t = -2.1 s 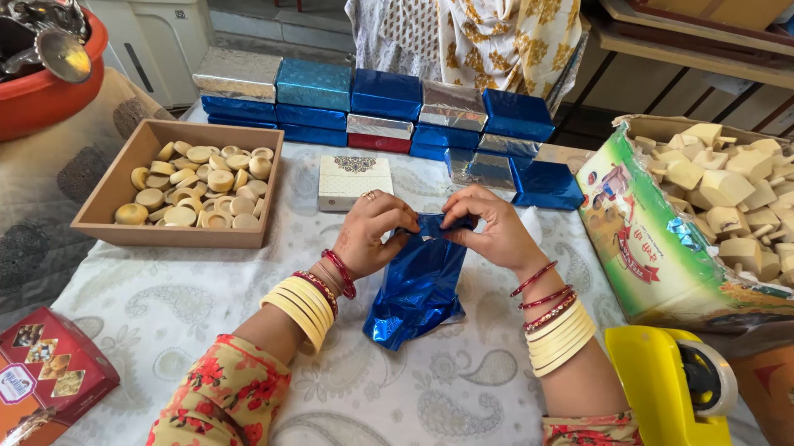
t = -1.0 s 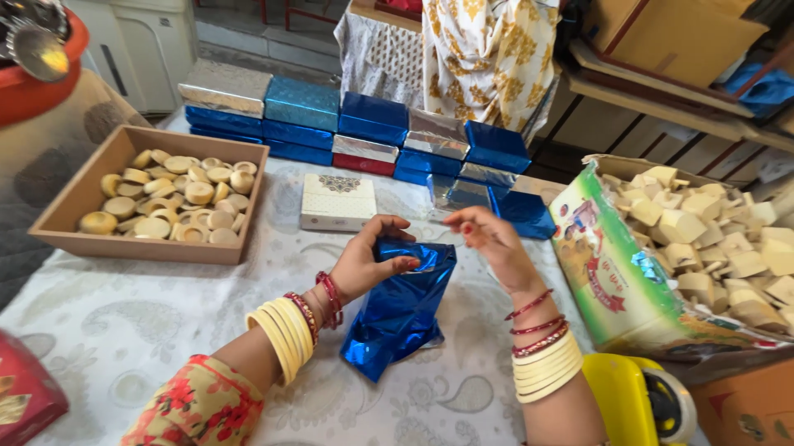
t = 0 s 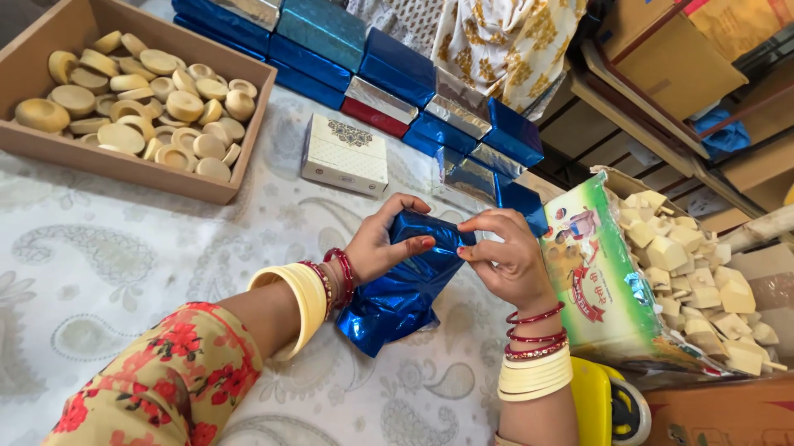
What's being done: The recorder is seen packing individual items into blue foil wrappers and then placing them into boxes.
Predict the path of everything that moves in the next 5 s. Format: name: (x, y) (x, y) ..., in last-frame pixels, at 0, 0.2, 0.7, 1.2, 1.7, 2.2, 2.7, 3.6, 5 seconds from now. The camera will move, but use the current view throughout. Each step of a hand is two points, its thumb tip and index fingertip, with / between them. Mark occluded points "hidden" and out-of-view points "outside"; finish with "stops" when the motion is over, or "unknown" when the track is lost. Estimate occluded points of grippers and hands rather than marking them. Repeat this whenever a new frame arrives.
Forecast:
box in blue foil wrapper: (404, 275) (402, 274) (415, 269) (411, 271) (407, 277) (400, 306) (388, 285) (389, 260) (390, 273)
left hand: (430, 244)/(424, 211) (422, 236)/(417, 206) (428, 234)/(417, 201) (437, 222)/(425, 184) (412, 172)/(407, 170) (420, 278)/(423, 269) (410, 263)/(391, 235) (392, 265)/(382, 210) (371, 319)/(342, 220)
right hand: (461, 254)/(467, 254) (463, 241)/(462, 242) (481, 235)/(485, 226) (440, 247)/(457, 191) (428, 275)/(427, 207) (443, 242)/(447, 226) (441, 370)/(455, 373) (414, 317)/(429, 250) (402, 327)/(429, 269)

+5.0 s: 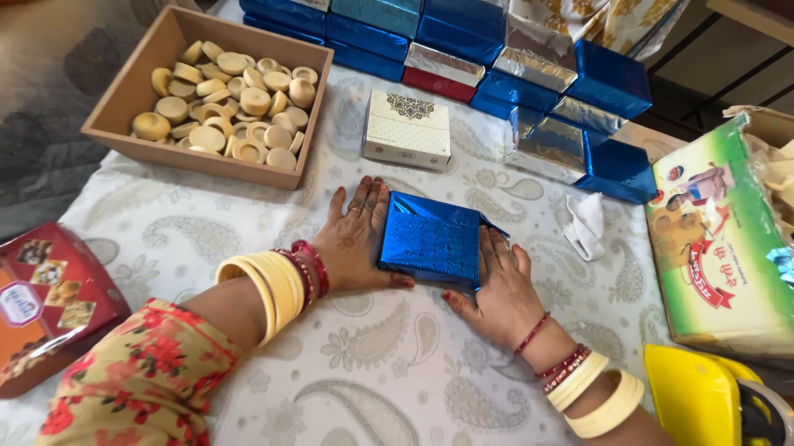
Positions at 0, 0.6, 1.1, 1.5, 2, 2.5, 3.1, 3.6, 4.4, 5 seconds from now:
box in blue foil wrapper: (431, 239) (462, 257) (466, 246) (465, 242) (457, 238) (448, 243) (450, 250) (451, 249) (449, 243) (451, 237)
left hand: (410, 286)/(380, 187) (442, 361)/(395, 247) (456, 378)/(465, 322) (433, 341)/(451, 300) (435, 305)/(452, 267) (414, 256)/(419, 234) (425, 270)/(431, 257) (437, 275)/(436, 265) (434, 274)/(440, 263) (426, 277)/(438, 268)
right hand: (444, 295)/(475, 234) (503, 267)/(516, 227) (509, 248)/(527, 219) (460, 275)/(515, 218) (468, 272)/(479, 233) (457, 283)/(470, 245) (497, 277)/(498, 249) (479, 277)/(480, 263) (454, 282)/(456, 268) (447, 280)/(480, 223)

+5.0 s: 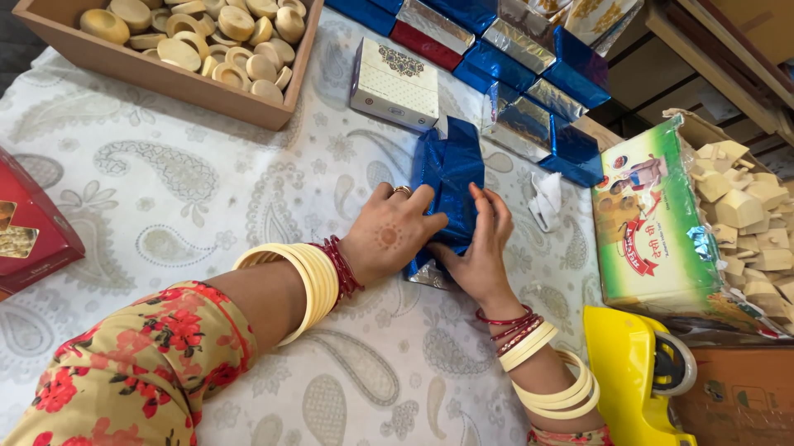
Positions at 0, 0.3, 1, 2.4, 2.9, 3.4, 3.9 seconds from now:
box in blue foil wrapper: (449, 198) (452, 203) (493, 197) (471, 207) (455, 205) (444, 204) (441, 210)
left hand: (424, 234)/(436, 227) (422, 234)/(440, 226) (415, 253)/(428, 244) (479, 180)/(465, 144) (471, 179)/(449, 148) (457, 174)/(441, 152) (459, 175)/(441, 141)
right hand: (436, 242)/(478, 188) (474, 215)/(479, 196) (468, 236)/(486, 193) (692, 149)/(702, 120) (533, 179)/(538, 170) (502, 189)/(492, 153) (453, 197)/(442, 153)

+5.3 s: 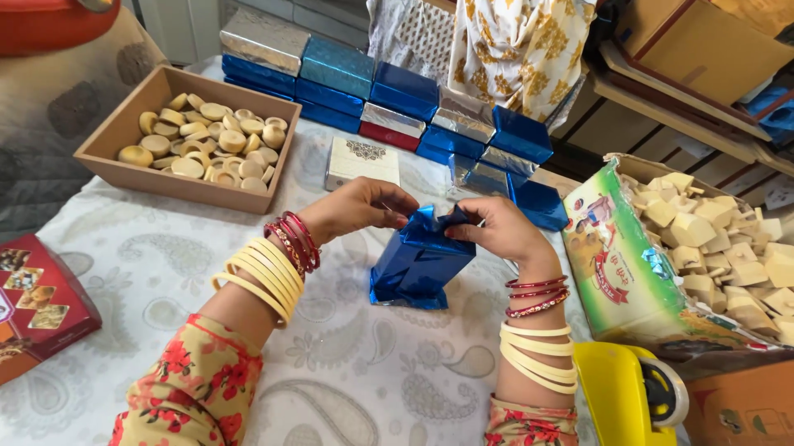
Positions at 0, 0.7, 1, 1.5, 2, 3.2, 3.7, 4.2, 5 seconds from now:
box in blue foil wrapper: (419, 260) (424, 261) (423, 261) (427, 257) (423, 260) (422, 263) (428, 260) (426, 266) (445, 265)
left hand: (401, 223)/(416, 209) (421, 238)/(427, 222) (425, 230)/(424, 217) (427, 221)/(432, 217) (429, 223)/(432, 213) (436, 232)/(436, 221) (431, 231)/(432, 221) (434, 233)/(434, 223) (456, 246)/(451, 213)
right hand: (448, 235)/(451, 227) (441, 217)/(443, 216) (445, 207)/(444, 202) (475, 215)/(471, 182) (454, 241)/(456, 226) (438, 211)/(438, 211) (494, 219)/(495, 200) (464, 236)/(465, 215) (474, 236)/(476, 235)

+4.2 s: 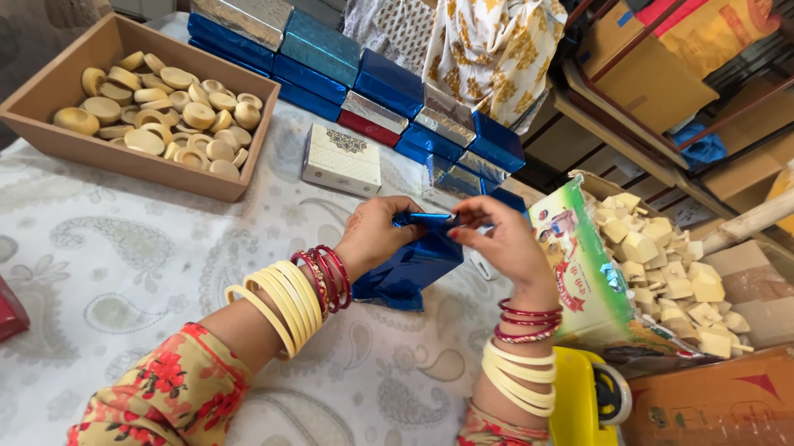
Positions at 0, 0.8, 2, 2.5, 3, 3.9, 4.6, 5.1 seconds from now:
box in blue foil wrapper: (409, 263) (428, 263) (424, 263) (432, 267) (430, 268) (430, 263) (432, 262) (429, 268)
left hand: (421, 230)/(421, 220) (443, 245)/(439, 211) (425, 240)/(436, 222) (425, 249)/(443, 240) (423, 250)/(438, 243) (439, 248)/(429, 211) (439, 251)/(430, 218) (439, 260)/(445, 233)
right hand: (451, 235)/(453, 213) (457, 236)/(459, 235) (452, 259)/(457, 230) (457, 262)/(459, 251) (456, 261)/(454, 254) (462, 254)/(464, 208) (461, 247)/(460, 202) (450, 256)/(448, 230)

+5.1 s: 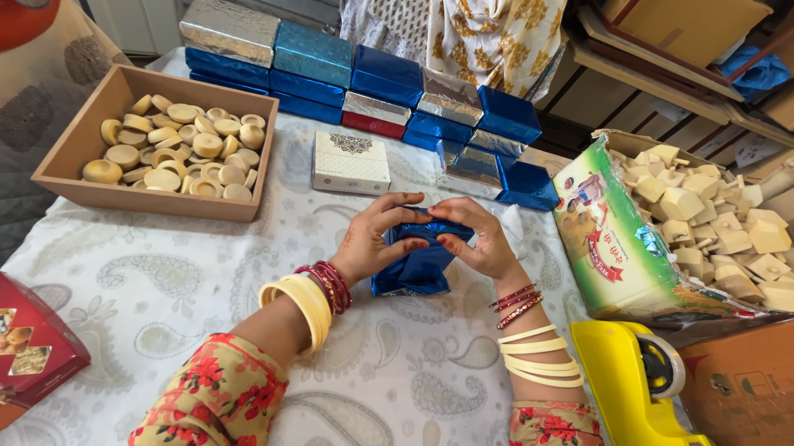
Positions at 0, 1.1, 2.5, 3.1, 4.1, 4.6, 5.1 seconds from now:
box in blue foil wrapper: (416, 256) (410, 237) (423, 237) (414, 243) (421, 242) stops
left hand: (424, 246)/(426, 218) (411, 239)/(395, 195) (419, 233)/(399, 200) (416, 238)/(393, 201) (419, 235)/(395, 199) stops
right hand: (436, 241)/(432, 214) (639, 356)/(658, 342) outside (530, 312)/(534, 307) (452, 253)/(484, 222) (437, 240)/(472, 206) (445, 257)/(468, 204)

